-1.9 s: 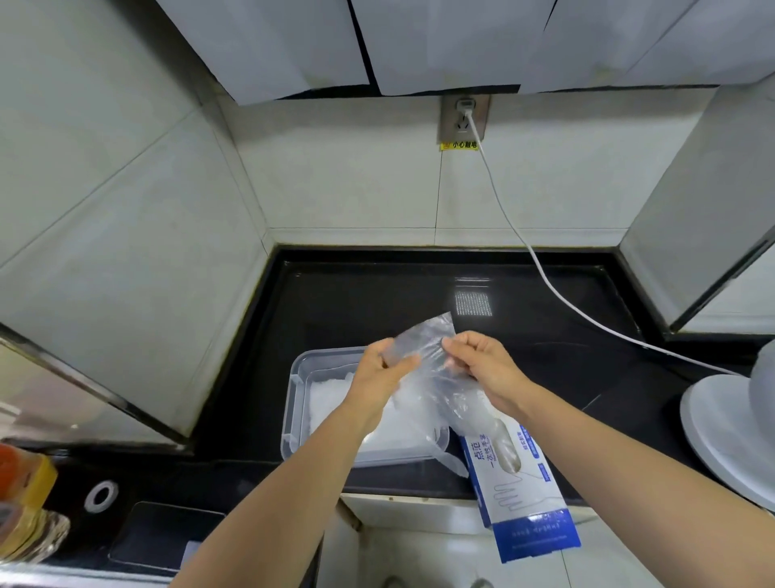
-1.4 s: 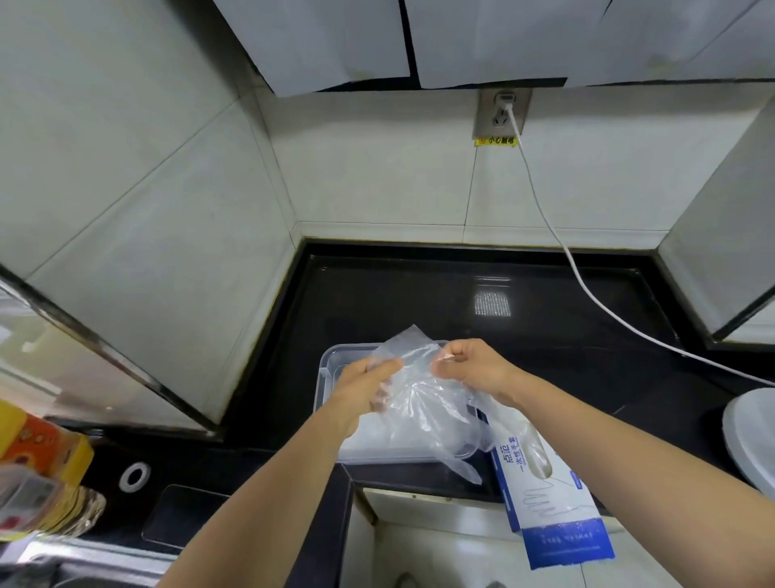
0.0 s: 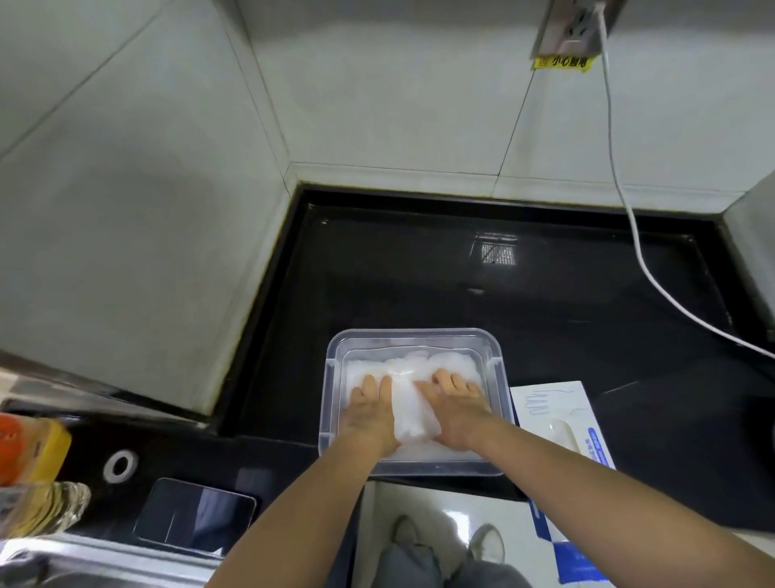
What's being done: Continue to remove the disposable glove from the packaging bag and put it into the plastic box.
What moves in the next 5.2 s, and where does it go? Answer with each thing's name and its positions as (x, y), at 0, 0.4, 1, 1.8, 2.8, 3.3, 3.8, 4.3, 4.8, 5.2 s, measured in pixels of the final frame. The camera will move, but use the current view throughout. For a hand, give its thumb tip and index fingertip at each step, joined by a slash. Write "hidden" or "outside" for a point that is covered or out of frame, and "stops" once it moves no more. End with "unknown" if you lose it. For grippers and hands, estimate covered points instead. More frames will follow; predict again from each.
clear disposable glove: hidden hidden hidden (586, 462) (530, 392) (461, 438) (454, 402) (428, 407) (434, 390) (410, 401)
left hand: (398, 437)/(386, 371) (416, 390)/(393, 369) (574, 466)/(559, 440) (567, 481)/(554, 426) (482, 355)/(488, 357) (422, 353)/(439, 354) (418, 358)/(421, 370) (406, 342)/(409, 351) (373, 371)/(366, 364) (374, 384)/(359, 356)
right hand: (424, 431)/(414, 374) (433, 376)/(421, 363) (565, 456)/(552, 441) (579, 422)/(581, 426) (526, 386)/(541, 383) (453, 387)/(435, 398) (467, 332)/(466, 342) (426, 373)/(429, 373) (452, 321)/(463, 288) (413, 396)/(409, 365)

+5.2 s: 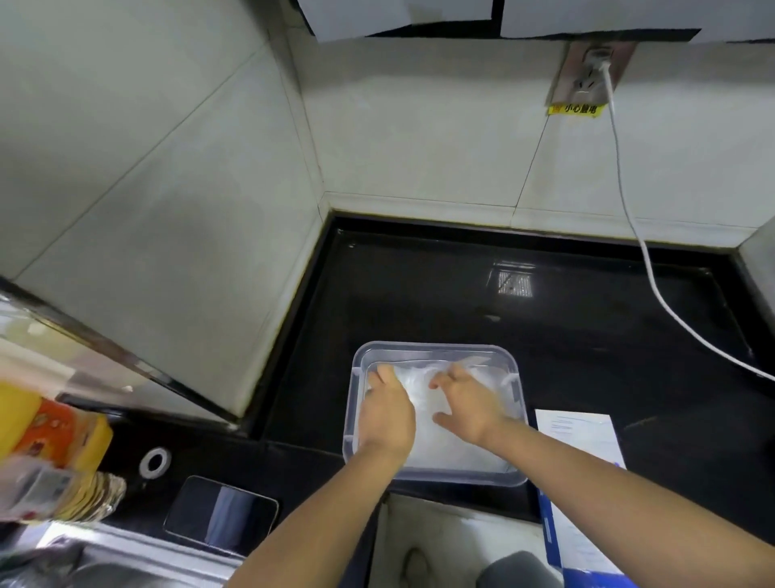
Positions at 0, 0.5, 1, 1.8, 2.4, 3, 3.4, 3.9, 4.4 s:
clear disposable glove: (430, 412) (428, 414) (450, 425) hidden hidden hidden hidden hidden hidden
clear disposable glove: hidden hidden hidden hidden (599, 468) (623, 432) (628, 448) (570, 451) (519, 429)
left hand: (396, 395)/(383, 368) (417, 443)/(403, 378) (430, 382)/(425, 371) (576, 487)/(553, 448) (574, 500)/(555, 445) (592, 460)/(569, 447) (631, 390)/(608, 386) (532, 385)/(510, 372) (472, 377)/(474, 390)
right hand: (433, 409)/(429, 379) (443, 432)/(431, 382) (456, 383)/(447, 382) (582, 477)/(571, 467) (604, 440)/(608, 445) (657, 387)/(640, 385) (623, 386)/(614, 407) (571, 371)/(568, 386) (510, 359)/(510, 369)

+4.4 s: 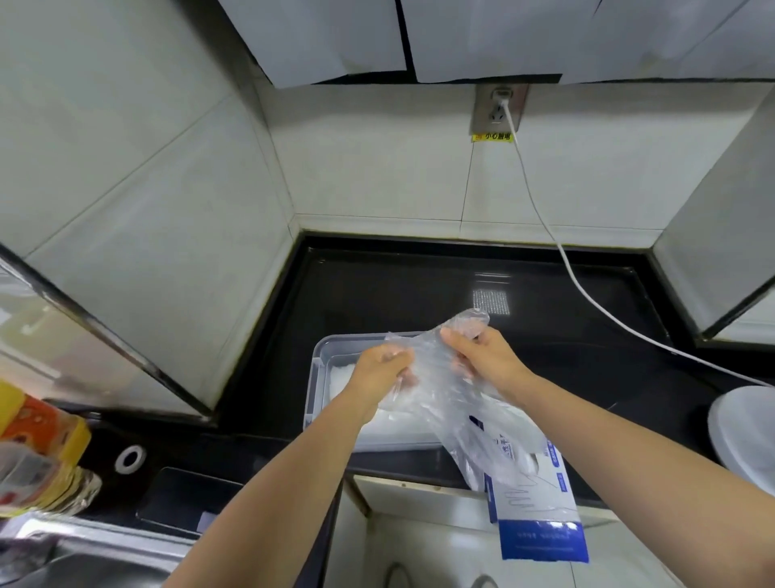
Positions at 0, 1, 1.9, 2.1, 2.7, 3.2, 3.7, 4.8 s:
clear disposable glove: (451, 394) (386, 397) (390, 400) hidden hidden hidden hidden hidden
clear disposable glove: hidden hidden hidden hidden hidden (522, 447) (521, 446) (520, 400)
left hand: (410, 353)/(412, 363) (365, 364)/(355, 346) (375, 401)/(368, 380) (405, 366)/(400, 368) (505, 451)/(490, 420) (504, 466)/(489, 427) (503, 468)/(488, 426) (515, 368)/(509, 365)
right hand: (439, 334)/(444, 346) (394, 404)/(390, 369) (397, 406)/(397, 381) (420, 357)/(418, 366) (514, 439)/(509, 440) (520, 449)/(531, 449) (511, 440)/(522, 447) (508, 372)/(512, 349)

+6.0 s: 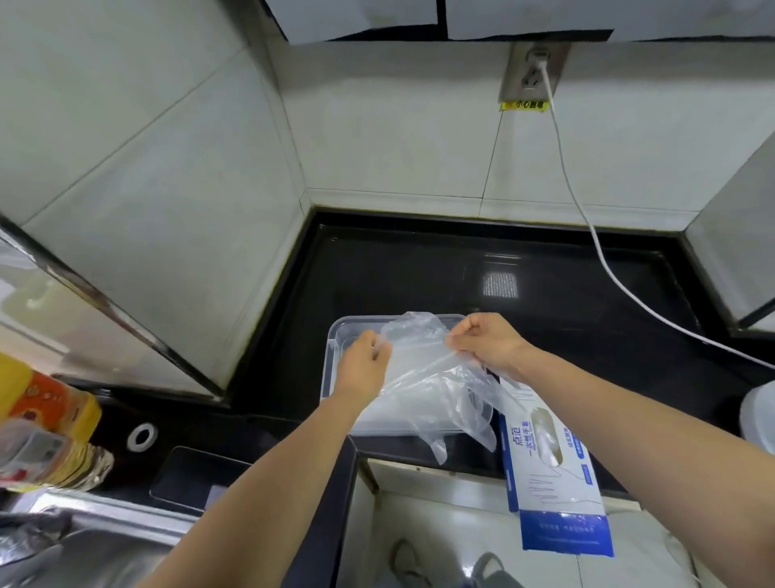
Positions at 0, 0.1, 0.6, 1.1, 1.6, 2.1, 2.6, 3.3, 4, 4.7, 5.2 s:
clear disposable glove: (430, 378) (428, 379) (406, 388) (400, 380) (402, 386) hidden hidden hidden hidden hidden hidden
clear disposable glove: hidden hidden hidden hidden hidden hidden hidden (542, 432) (584, 398) (533, 389) (466, 360)
left hand: (381, 344)/(382, 352) (377, 345)/(373, 347) (378, 357)/(368, 332) (403, 399)/(388, 369) (395, 410)/(379, 362) (441, 326)/(435, 334) (534, 440)/(520, 399) (518, 461)/(520, 420) (528, 428)/(523, 414) (504, 348)/(482, 327) (425, 342)/(427, 352)
right hand: (447, 341)/(454, 339) (444, 330)/(448, 321) (408, 392)/(405, 359) (392, 394)/(394, 384) (423, 407)/(409, 366) (476, 329)/(478, 343) (545, 441)/(540, 436) (538, 445)/(544, 449) (593, 348)/(592, 355) (532, 363)/(522, 362) (486, 319)/(484, 324)

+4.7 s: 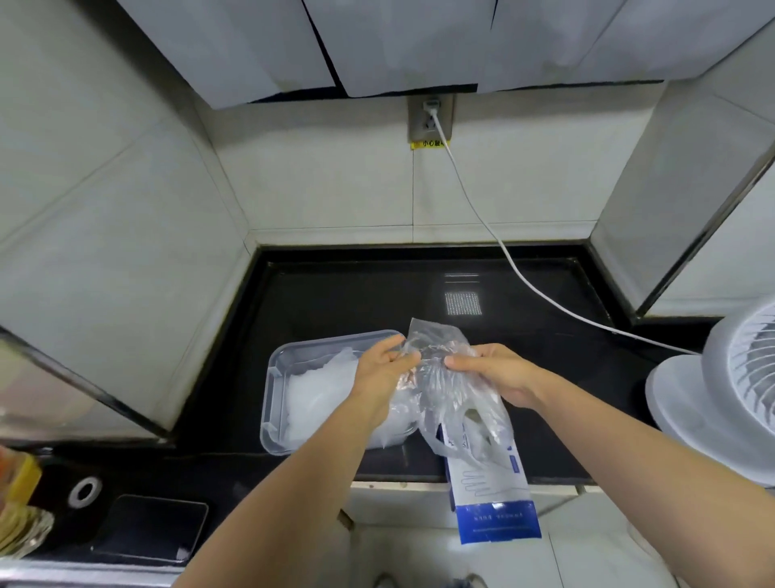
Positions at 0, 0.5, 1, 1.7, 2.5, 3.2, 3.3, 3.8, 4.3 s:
clear disposable glove: (451, 388) (391, 369) (366, 385) (345, 390) (348, 406) hidden hidden hidden hidden
clear disposable glove: hidden hidden hidden hidden hidden hidden hidden (476, 430) (485, 407)
left hand: (421, 354)/(405, 338) (353, 357)/(357, 367) (340, 345)/(344, 357) (309, 373)/(302, 375) (338, 430)/(330, 381) (363, 369)/(361, 368) (402, 369)/(399, 373) (461, 457)/(455, 426) (471, 463)/(459, 428)
right hand: (444, 364)/(441, 365) (405, 330)/(405, 335) (366, 373)/(369, 370) (355, 390)/(346, 373) (376, 421)/(352, 381) (407, 355)/(410, 365) (441, 361)/(448, 372) (477, 418)/(486, 437) (480, 378)/(481, 395)

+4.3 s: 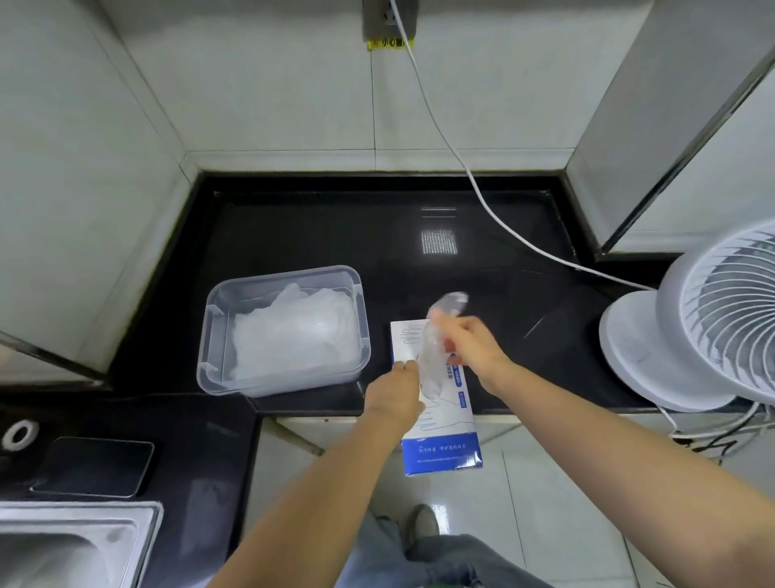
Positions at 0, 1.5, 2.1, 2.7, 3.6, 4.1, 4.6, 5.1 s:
clear disposable glove: (437, 346) (304, 319) (287, 335) (296, 342) (292, 337) hidden hidden hidden
left hand: (423, 398)/(413, 366) (265, 284)/(278, 286) (247, 326)/(231, 299) (291, 363)/(282, 326) (278, 334)/(274, 321) (418, 355)/(414, 351) (416, 392)/(410, 353) (416, 394)/(410, 357)
right hand: (434, 316)/(435, 333) (331, 303)/(339, 306) (293, 312)/(287, 302) (315, 358)/(306, 327) (305, 317)/(303, 313) (424, 356)/(437, 371) (425, 359)/(432, 372) (424, 361)/(426, 356)

